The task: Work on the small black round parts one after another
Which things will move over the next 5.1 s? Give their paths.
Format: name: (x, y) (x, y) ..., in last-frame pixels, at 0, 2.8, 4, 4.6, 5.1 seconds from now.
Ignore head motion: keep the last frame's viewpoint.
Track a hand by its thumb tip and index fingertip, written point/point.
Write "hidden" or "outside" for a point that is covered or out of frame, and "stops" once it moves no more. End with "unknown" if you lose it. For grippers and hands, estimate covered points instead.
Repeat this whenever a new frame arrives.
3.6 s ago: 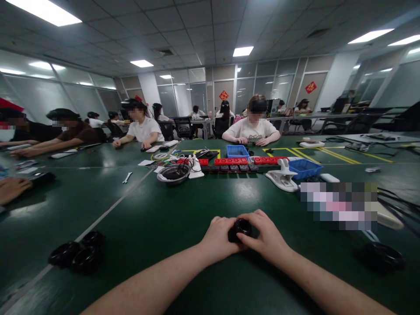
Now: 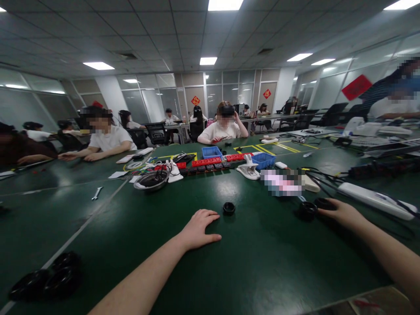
black round fitting with ring nut: (62, 283) (62, 283) (62, 283) (178, 236) (216, 208)
left hand: (221, 239)/(222, 216) (220, 233)/(220, 216) (81, 277)/(62, 299) (185, 246)/(177, 241) (218, 221)/(212, 199)
right hand: (315, 204)/(318, 202) (326, 195)/(328, 185) (222, 230)/(218, 228) (223, 232)/(219, 228) (225, 200)/(219, 196)

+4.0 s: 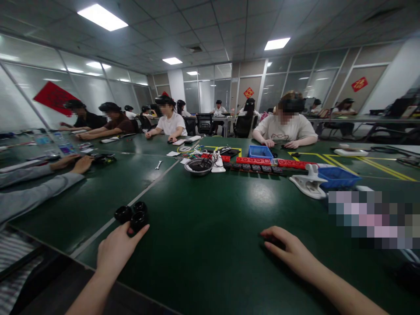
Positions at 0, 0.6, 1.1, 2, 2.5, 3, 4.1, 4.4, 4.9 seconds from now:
black round fitting with ring nut: (138, 222) (217, 227) (261, 215) (259, 217) (263, 223) stops
left hand: (148, 225)/(136, 232) (224, 239)/(216, 231) (262, 230)/(257, 204) (264, 225)/(258, 212) (265, 236)/(267, 219) (268, 237)/(261, 219) (264, 231)/(266, 217) (267, 231)/(261, 217) (265, 232)/(267, 215)
right hand: (266, 243)/(261, 238) (268, 246)/(262, 238) (275, 211)/(265, 204) (257, 227)/(264, 221) (272, 237)/(261, 224) (262, 237)/(267, 227) (268, 234)/(262, 224) (260, 235)/(266, 225) (270, 237)/(260, 222)

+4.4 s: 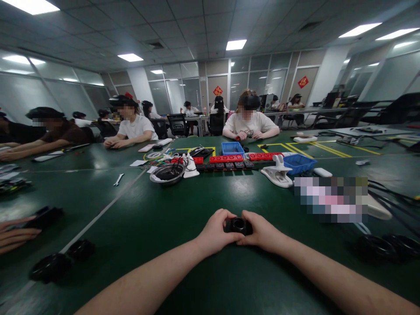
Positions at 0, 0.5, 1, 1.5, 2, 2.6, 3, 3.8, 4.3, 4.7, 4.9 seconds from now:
right hand: (238, 243)/(243, 229) (247, 244)/(236, 229) (244, 247)/(243, 232) (240, 247)/(235, 226) (247, 245)/(239, 233) (238, 247)/(238, 228) (247, 243)/(239, 232) (243, 246)/(235, 228) (243, 246)/(243, 233) (237, 247)/(237, 225) (243, 246)/(236, 228)

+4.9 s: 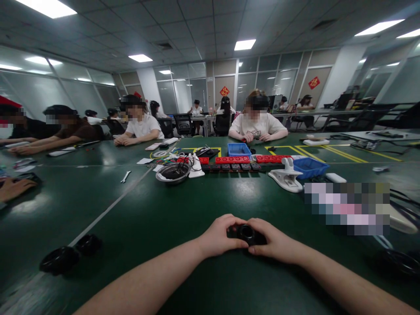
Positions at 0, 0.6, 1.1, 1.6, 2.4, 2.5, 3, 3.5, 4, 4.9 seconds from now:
left hand: (248, 248)/(250, 226) (251, 250)/(245, 228) (250, 249)/(252, 227) (251, 252)/(250, 230) (251, 250)/(251, 229) (251, 250)/(251, 229) (251, 248)/(245, 228) (250, 249)/(252, 227) (251, 248)/(246, 228) (256, 259)/(250, 232)
right hand: (250, 252)/(243, 233) (247, 252)/(251, 237) (254, 255)/(244, 232) (253, 254)/(250, 239) (255, 255)/(245, 239) (254, 254)/(246, 240) (244, 253)/(244, 232) (255, 252)/(247, 239) stops

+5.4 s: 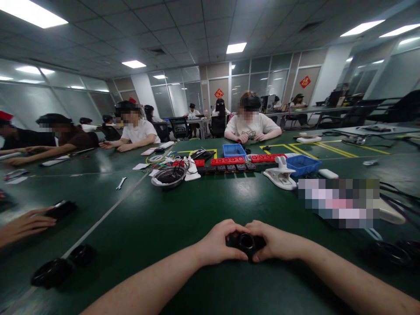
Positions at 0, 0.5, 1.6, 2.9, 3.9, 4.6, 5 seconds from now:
black round fitting with ring nut: (246, 242) (242, 235) (243, 236) (244, 239) (243, 236) stops
left hand: (247, 262)/(249, 234) (247, 252)/(243, 229) (245, 251)/(246, 227) (248, 256)/(249, 231) (249, 255)/(243, 232) (247, 254)/(246, 230) (247, 250)/(244, 229)
right hand: (255, 264)/(240, 243) (240, 255)/(243, 235) (249, 254)/(241, 239) (253, 256)/(245, 241) (244, 255)/(246, 239) (250, 253)/(245, 241) (242, 255)/(244, 236)

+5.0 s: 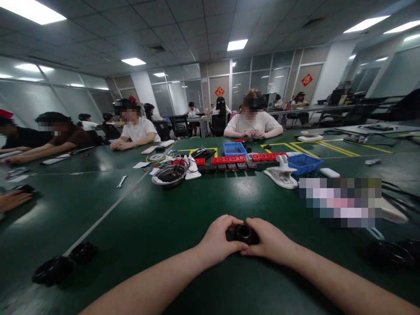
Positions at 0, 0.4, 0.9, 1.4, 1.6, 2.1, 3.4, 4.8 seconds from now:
right hand: (242, 254)/(245, 235) (252, 254)/(246, 241) (245, 255)/(242, 232) (245, 252)/(247, 238) (240, 249)/(245, 236) (252, 250)/(246, 239) (242, 250)/(246, 234) (255, 251)/(241, 235)

